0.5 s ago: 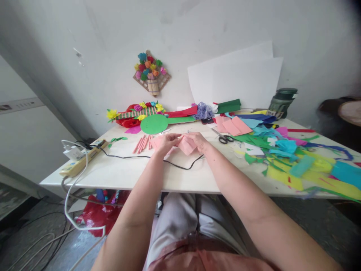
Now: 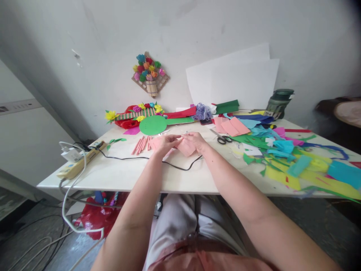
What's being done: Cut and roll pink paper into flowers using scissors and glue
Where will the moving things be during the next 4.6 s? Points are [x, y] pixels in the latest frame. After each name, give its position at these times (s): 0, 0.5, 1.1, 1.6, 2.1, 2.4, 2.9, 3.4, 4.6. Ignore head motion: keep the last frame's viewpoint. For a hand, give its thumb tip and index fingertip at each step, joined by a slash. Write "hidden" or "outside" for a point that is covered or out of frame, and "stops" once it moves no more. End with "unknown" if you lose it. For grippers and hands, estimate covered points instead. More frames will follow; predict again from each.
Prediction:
left hand: [182, 141]/[182, 138] [180, 139]/[178, 145] [179, 138]/[175, 146] [178, 137]/[175, 145] [179, 137]/[175, 144] [179, 138]/[178, 142] [176, 136]/[180, 139] [177, 136]/[179, 142] [180, 139]/[177, 145]
right hand: [181, 135]/[184, 138] [182, 135]/[186, 138] [184, 130]/[186, 136] [187, 131]/[190, 135] [183, 136]/[186, 138] [183, 137]/[184, 139] [182, 140]/[182, 140] [181, 140]/[182, 142] [182, 134]/[185, 140]

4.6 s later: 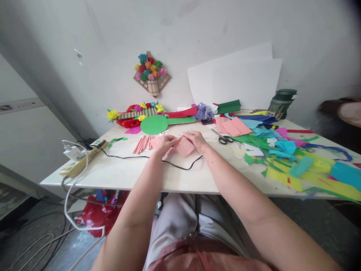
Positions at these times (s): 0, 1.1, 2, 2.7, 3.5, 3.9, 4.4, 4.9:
left hand: [181, 139]/[178, 144] [180, 140]/[179, 138] [179, 140]/[179, 140] [180, 138]/[175, 145] [180, 139]/[177, 143] [180, 138]/[176, 143] [175, 133]/[176, 135] [176, 134]/[177, 137]

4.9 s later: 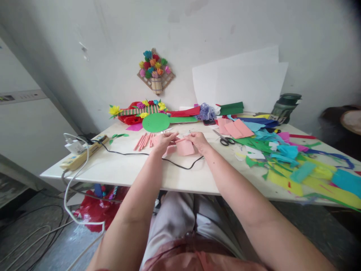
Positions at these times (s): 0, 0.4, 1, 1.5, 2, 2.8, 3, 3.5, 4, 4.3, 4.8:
pink crepe paper piece: [185, 147] [186, 146] [187, 145] [187, 148] [189, 149] [188, 144] [185, 137] [181, 133] [178, 129] [175, 127] [175, 126]
left hand: [178, 133]/[179, 136] [176, 132]/[178, 134] [173, 129]/[171, 140] [181, 140]/[178, 144] [184, 142]/[181, 145] [182, 141]/[179, 143] [177, 135]/[176, 138] [173, 131]/[172, 133] stops
right hand: [183, 136]/[188, 139] [186, 136]/[188, 139] [186, 134]/[191, 137] [184, 137]/[188, 140] [183, 138]/[189, 139] [189, 129]/[190, 136] [190, 130]/[193, 135] [193, 127]/[196, 135] [188, 130]/[192, 137] [185, 131]/[187, 139] [182, 134]/[184, 138]

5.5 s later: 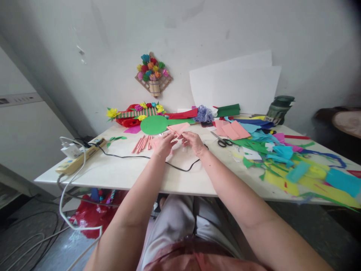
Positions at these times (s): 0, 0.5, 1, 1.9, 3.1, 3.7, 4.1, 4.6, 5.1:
pink crepe paper piece: [179, 129] [182, 131] [186, 130] [187, 129] [181, 132] [167, 129] [169, 129] [172, 130] [174, 131]
left hand: [175, 133]/[174, 133] [178, 134]/[179, 134] [174, 132]/[174, 135] [170, 129]/[181, 136] [177, 134]/[177, 135] [164, 131]/[164, 132] [165, 131]/[166, 132] [168, 132]/[168, 133] [169, 132]/[170, 134]
right hand: [183, 134]/[179, 135] [180, 137]/[180, 139] [182, 133]/[182, 137] [182, 132]/[181, 133] [179, 137]/[181, 141] [190, 133]/[191, 129] [191, 130]/[191, 129] [197, 123]/[199, 129] [206, 131]/[206, 128]

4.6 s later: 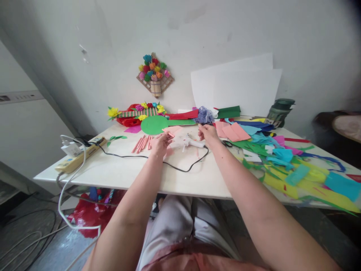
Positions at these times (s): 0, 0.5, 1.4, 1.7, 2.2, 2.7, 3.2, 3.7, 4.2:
black-handled scissors: [225, 143] [225, 143] [225, 143] [225, 143] [225, 143] [225, 143] [220, 141] [219, 139] [213, 129]
right hand: [197, 124]/[199, 130] [206, 132]/[207, 129] [205, 133]/[204, 129] [205, 128]/[207, 136] [206, 131]/[204, 131] [206, 129]/[205, 136] [223, 141]/[225, 138] [221, 141]/[223, 137] [209, 133]/[212, 130]

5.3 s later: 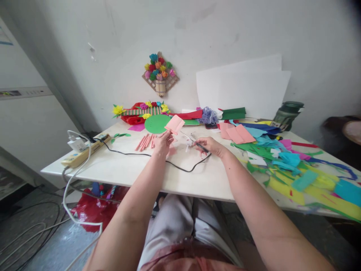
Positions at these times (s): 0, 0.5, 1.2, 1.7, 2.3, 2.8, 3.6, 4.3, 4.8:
pink crepe paper piece: [175, 124] [178, 126] [179, 128] [179, 127] stops
left hand: [170, 130]/[170, 132] [173, 131]/[172, 132] [174, 132]/[173, 133] stops

